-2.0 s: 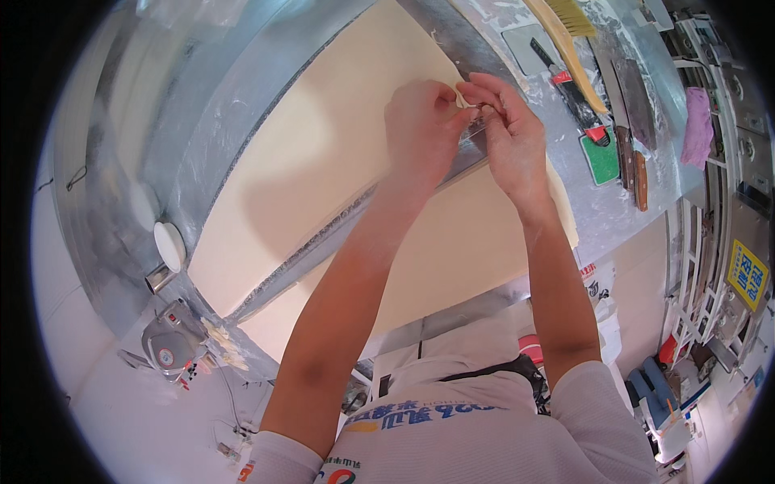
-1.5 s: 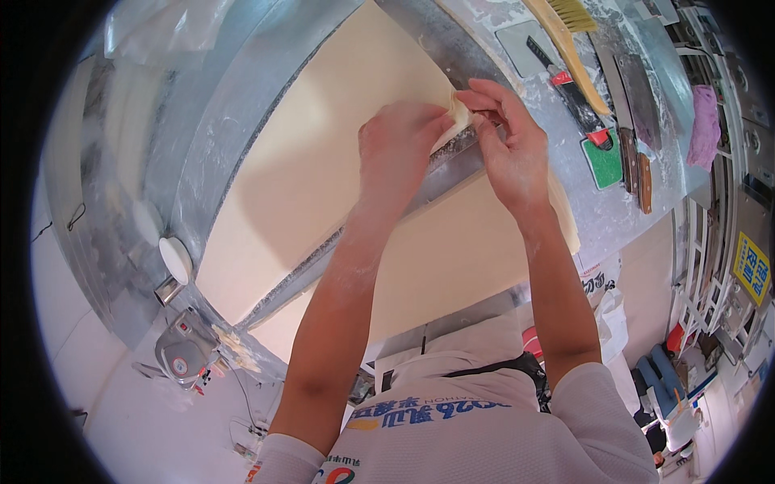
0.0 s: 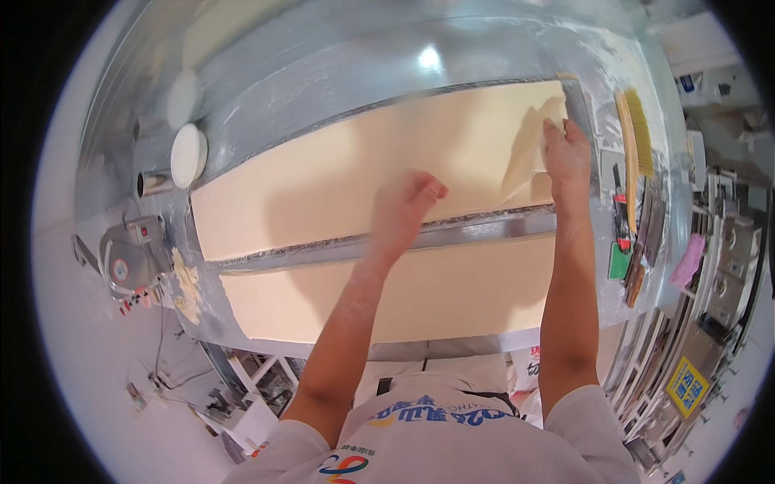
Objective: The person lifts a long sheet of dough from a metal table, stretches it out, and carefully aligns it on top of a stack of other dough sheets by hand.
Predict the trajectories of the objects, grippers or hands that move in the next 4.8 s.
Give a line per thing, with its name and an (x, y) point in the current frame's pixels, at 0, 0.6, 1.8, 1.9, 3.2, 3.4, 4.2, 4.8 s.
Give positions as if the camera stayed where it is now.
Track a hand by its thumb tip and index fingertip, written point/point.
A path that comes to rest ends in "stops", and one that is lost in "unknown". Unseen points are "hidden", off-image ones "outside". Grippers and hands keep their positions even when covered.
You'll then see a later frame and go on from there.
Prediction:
long pale dough sheet: (381, 167) (203, 252) (314, 368) (330, 360) (421, 325) (414, 323) (405, 306) (402, 306)
left hand: (429, 183)/(434, 185) (195, 206)/(199, 174) (173, 339)/(170, 305) (177, 336)/(176, 304) (216, 285)/(222, 244) (231, 291)/(224, 252) (261, 290)/(262, 262) (251, 306)/(253, 273)
right hand: (541, 119)/(546, 119) (303, 312)/(300, 310) (516, 295)/(510, 261) (520, 291)/(514, 260) (571, 286)/(573, 281) (571, 285)/(574, 280) (582, 282)/(586, 282) (589, 283)/(591, 285)

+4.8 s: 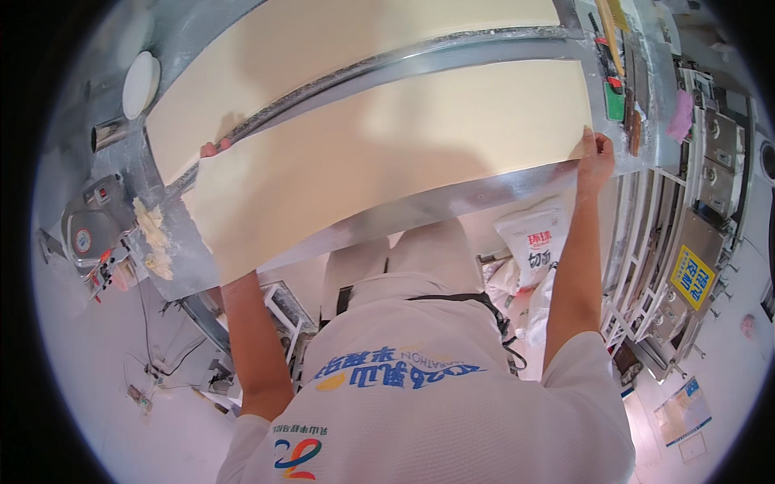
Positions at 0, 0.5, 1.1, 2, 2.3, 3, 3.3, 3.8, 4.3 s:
long pale dough sheet: (394, 148) (383, 147) (391, 156) (338, 166) (351, 145) (337, 142) (338, 146) (430, 155) (430, 155)
left hand: (212, 184)/(213, 151) (210, 185)/(211, 155) (214, 193)/(216, 166) (220, 209)/(223, 188) (237, 212)/(240, 189) (218, 250)/(222, 233) (234, 246)/(239, 246) (229, 199)/(210, 195) (232, 203)/(205, 202)
right hand: (590, 129)/(591, 134) (574, 108)/(594, 98) (567, 102)/(589, 90) (217, 172)/(215, 171) (193, 199)/(213, 184) (190, 200)/(195, 193) (195, 197)/(198, 187) (243, 183)/(223, 165) (302, 186)/(287, 155)

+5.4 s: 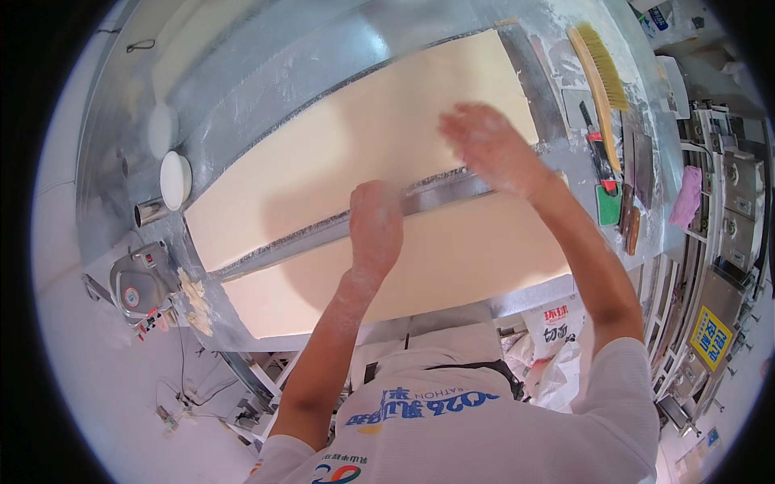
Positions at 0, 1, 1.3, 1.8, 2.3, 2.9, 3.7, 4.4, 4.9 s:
long pale dough sheet: (357, 145) (357, 145) (357, 145) (381, 134) (383, 133) (383, 133) (365, 138) (361, 148) (362, 147)
left hand: (390, 202)/(390, 189) (425, 123)/(437, 112) (480, 128)/(489, 120) (521, 150)/(521, 134) (510, 135)/(513, 127) (520, 141)/(517, 127) (500, 122)/(499, 111) (474, 122)/(476, 118) (503, 136)/(504, 127)
right hand: (466, 153)/(451, 135) (488, 54)/(491, 48) (537, 54)/(537, 47) (549, 136)/(541, 119) (530, 141)/(533, 119) (526, 137)/(536, 120) (505, 71)/(503, 93) (516, 99)/(522, 89) (518, 92)/(522, 110)

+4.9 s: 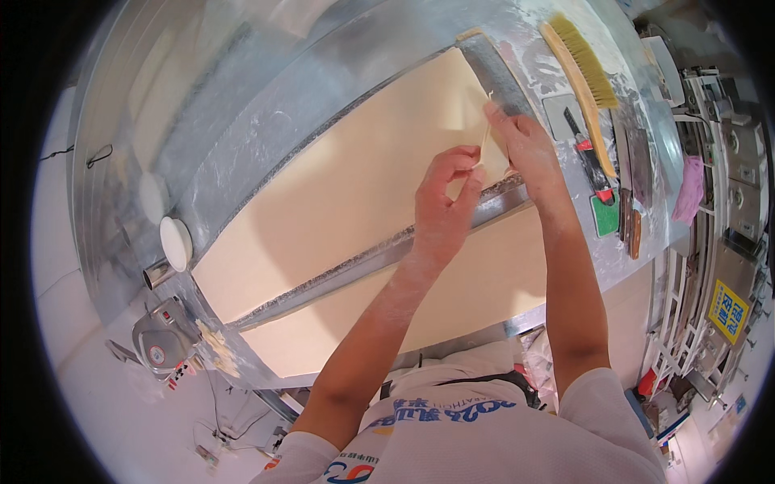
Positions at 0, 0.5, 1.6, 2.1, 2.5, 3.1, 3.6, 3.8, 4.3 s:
long pale dough sheet: (345, 191) (341, 199) (360, 180) (346, 186) (322, 198) stops
left hand: (479, 174)/(479, 164) (366, 138)/(385, 123) (364, 169)/(367, 155) (367, 168)/(372, 157) (379, 168)/(367, 166) (421, 158)/(429, 160) (424, 155)/(427, 157) (426, 156)/(431, 156) (413, 154)/(421, 153)
right hand: (492, 115)/(500, 130) (403, 162)/(404, 140) (514, 148)/(516, 146) (501, 146)/(502, 139) (432, 160)/(430, 151) (431, 160)/(438, 149) (428, 170)/(438, 153) (431, 168)/(440, 152) (483, 138)/(479, 132)

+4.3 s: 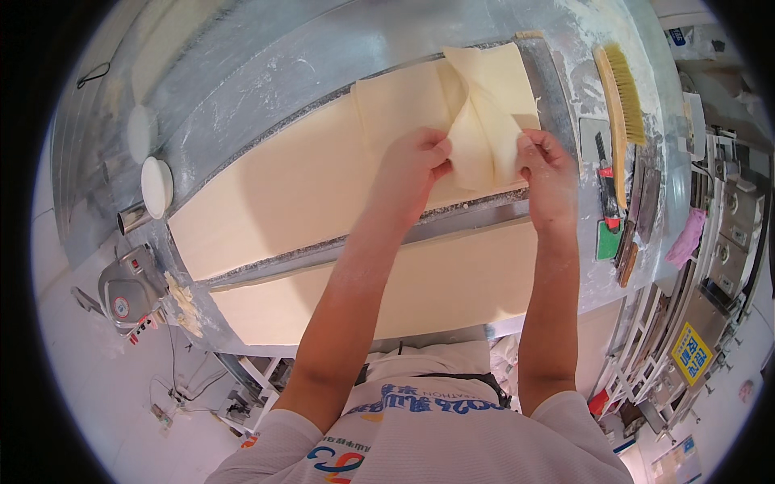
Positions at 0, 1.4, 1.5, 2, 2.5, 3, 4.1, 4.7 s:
long pale dough sheet: (345, 167) (316, 177) (317, 176) (303, 184) (305, 184) (307, 185) (321, 176) (295, 196)
left hand: (448, 138)/(455, 139) (410, 173)/(403, 133) (413, 173)/(408, 130) (412, 170)/(406, 156) (397, 173)/(391, 181) (405, 176)/(381, 181) (464, 117)/(456, 97) (350, 149)/(362, 140)
right hand: (520, 140)/(515, 134) (418, 104)/(388, 108) (438, 107)/(409, 118) (428, 92)/(422, 87) (384, 84)/(376, 82) (397, 82)/(399, 74) (471, 110)/(463, 93) (419, 120)/(430, 96)

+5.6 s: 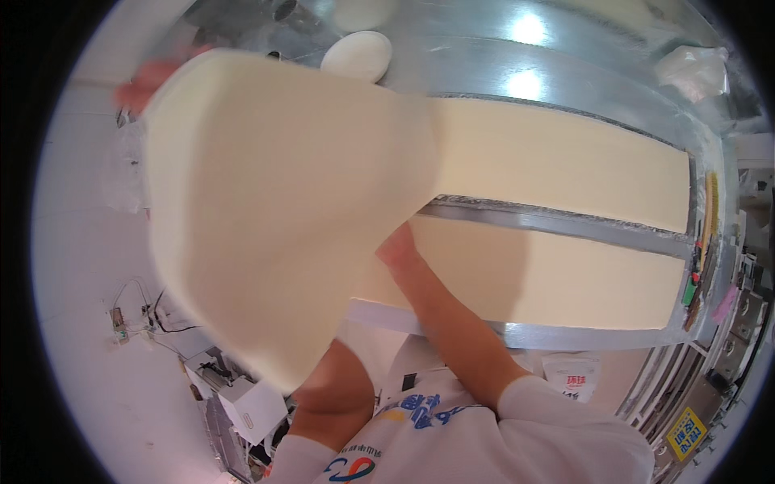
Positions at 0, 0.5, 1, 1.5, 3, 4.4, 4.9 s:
long pale dough sheet: (297, 194) (271, 286) (592, 306) (598, 295) (610, 301) (594, 288) (597, 293)
left hand: (298, 226)/(306, 208) (231, 314)/(232, 293) (339, 245)/(366, 211) (480, 217)/(509, 188) (504, 225)/(534, 199) (437, 220)/(434, 188) (451, 221)/(447, 189)
right hand: (381, 197)/(368, 186) (356, 170)/(341, 158) (685, 289)/(686, 267) (633, 315)/(639, 304) (654, 293)/(664, 288) (666, 286)/(662, 293) (664, 298)/(666, 299)

